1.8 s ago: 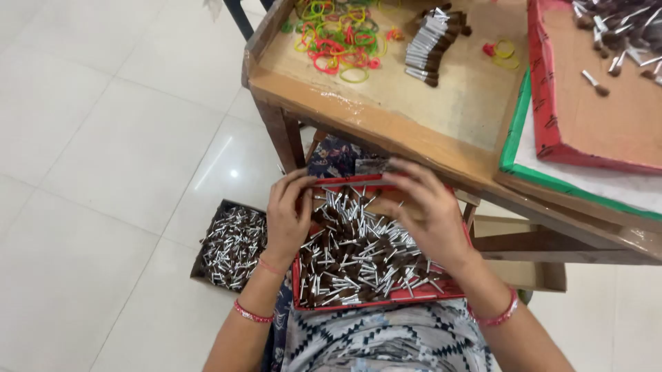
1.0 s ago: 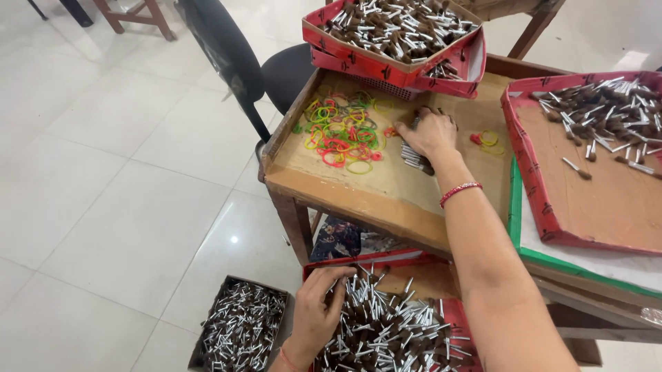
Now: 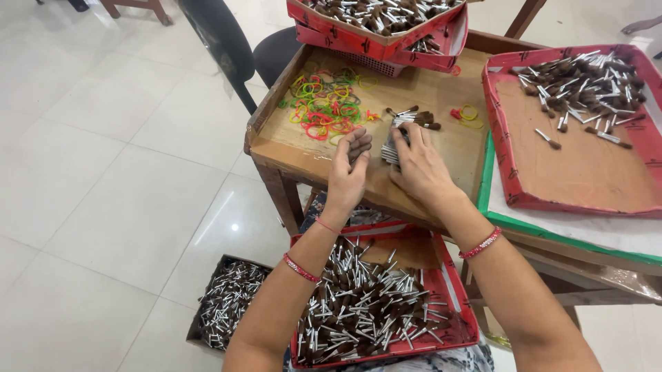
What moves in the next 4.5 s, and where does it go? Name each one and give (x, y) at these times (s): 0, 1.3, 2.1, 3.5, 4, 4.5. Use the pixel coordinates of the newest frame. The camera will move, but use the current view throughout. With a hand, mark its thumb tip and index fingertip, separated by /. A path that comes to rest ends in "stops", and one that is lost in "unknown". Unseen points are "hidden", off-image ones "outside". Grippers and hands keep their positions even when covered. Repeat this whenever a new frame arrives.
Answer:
bunch of brown-bristled brush heads with silver ferrules: (394, 150) (421, 155) (397, 264) hidden hidden hidden
left hand: (367, 153)/(363, 130) (413, 187)/(409, 119) (359, 238)/(373, 223) (392, 243)/(394, 225) (391, 247)/(394, 227) (398, 250)/(401, 231)
right hand: (394, 173)/(394, 128) (417, 144)/(410, 142) (425, 238)/(390, 239) (400, 245)/(378, 232) (401, 247)/(385, 234) (401, 246)/(385, 230)

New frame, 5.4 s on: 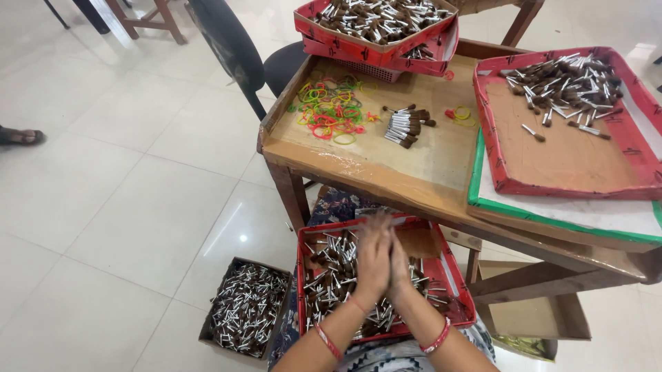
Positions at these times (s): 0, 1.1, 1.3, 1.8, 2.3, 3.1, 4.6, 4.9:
left hand: (389, 235)/(392, 219) (397, 239)/(400, 223) (392, 239)/(394, 224) (402, 244)/(407, 229) (401, 242)/(404, 223) stops
right hand: (392, 230)/(370, 232) (392, 235)/(373, 232) (395, 235)/(379, 227) (402, 237)/(387, 226) (404, 232)/(382, 223) (403, 229)/(378, 221) (399, 238)/(380, 234) (406, 232)/(384, 223)

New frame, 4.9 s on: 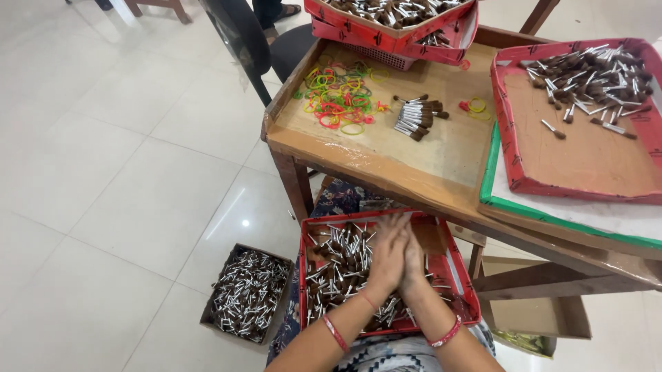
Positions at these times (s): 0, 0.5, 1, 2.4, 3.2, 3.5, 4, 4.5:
left hand: (404, 231)/(405, 215) (410, 232)/(410, 217) (408, 234)/(409, 218) (423, 242)/(426, 226) (417, 232)/(419, 217) (419, 233)/(419, 215) (421, 228)/(424, 210) (414, 235)/(415, 218)
right hand: (409, 223)/(387, 213) (409, 230)/(388, 219) (410, 233)/(390, 225) (427, 241)/(413, 228) (425, 243)/(411, 233) (417, 238)/(401, 226) (420, 237)/(400, 227) (415, 246)/(401, 235)

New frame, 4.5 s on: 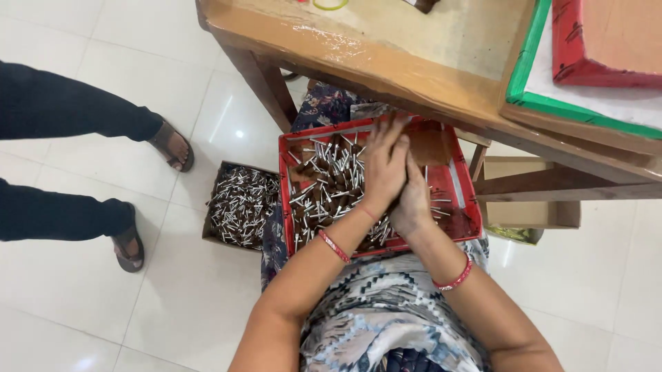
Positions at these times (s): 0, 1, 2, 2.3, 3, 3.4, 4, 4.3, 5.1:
bunch of brown-bristled brush heads with silver ferrules: (400, 188) hidden hidden (398, 175) (410, 170) (420, 165) (436, 157) (430, 161) (414, 169)
left hand: (412, 142)/(414, 121) (408, 141)/(409, 119) (408, 137)/(409, 115) (403, 133)/(403, 109) (421, 149)/(424, 125) (419, 154)/(424, 131) (427, 154)/(431, 133) (419, 151)/(421, 129) (416, 147)/(423, 127)
right hand: (412, 154)/(396, 142) (415, 152)/(395, 141) (415, 143)/(395, 128) (408, 140)/(390, 130) (439, 146)/(400, 130) (447, 137)/(398, 125) (454, 141)/(415, 126) (442, 143)/(401, 132) (440, 146)/(405, 136)

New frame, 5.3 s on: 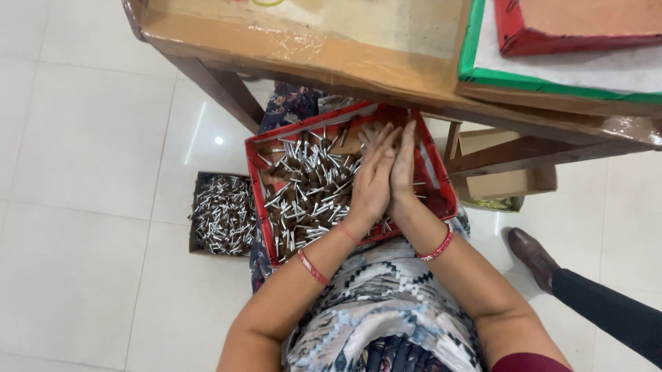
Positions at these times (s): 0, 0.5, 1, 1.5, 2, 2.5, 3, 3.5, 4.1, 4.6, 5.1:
left hand: (385, 150)/(391, 130) (390, 144)/(394, 117) (389, 141)/(389, 117) (385, 143)/(382, 116) (382, 137)/(380, 112) (382, 139)/(383, 117) (381, 135)/(382, 112) (376, 131)/(380, 109) (380, 136)/(381, 112) (376, 130)/(376, 106) (378, 125)/(381, 104)
right hand: (413, 132)/(376, 121) (411, 130)/(379, 113) (420, 121)/(374, 109) (408, 118)/(363, 110) (403, 119)/(357, 115) (399, 130)/(368, 125) (402, 129)/(374, 119) (402, 133)/(388, 121) (403, 128)/(391, 114) (399, 127)/(390, 112) (399, 124)/(368, 116)

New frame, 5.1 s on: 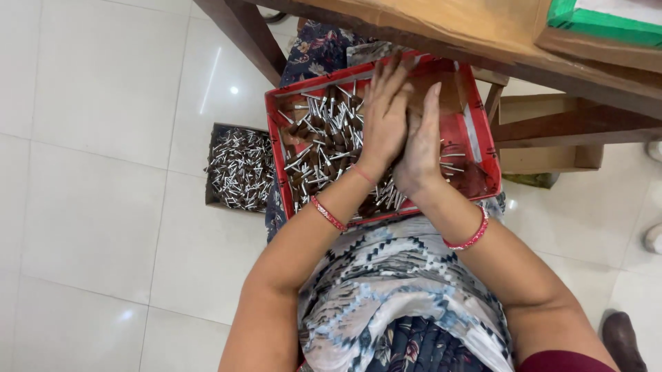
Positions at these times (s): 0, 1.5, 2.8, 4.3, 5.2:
left hand: (417, 92)/(422, 66) (414, 112)/(424, 88) (370, 104)/(377, 90) (399, 177)/(398, 158) (324, 133)/(321, 123)
right hand: (440, 91)/(403, 81) (440, 97)/(400, 92) (407, 185)/(407, 144) (449, 153)/(441, 135) (448, 162)/(452, 166)

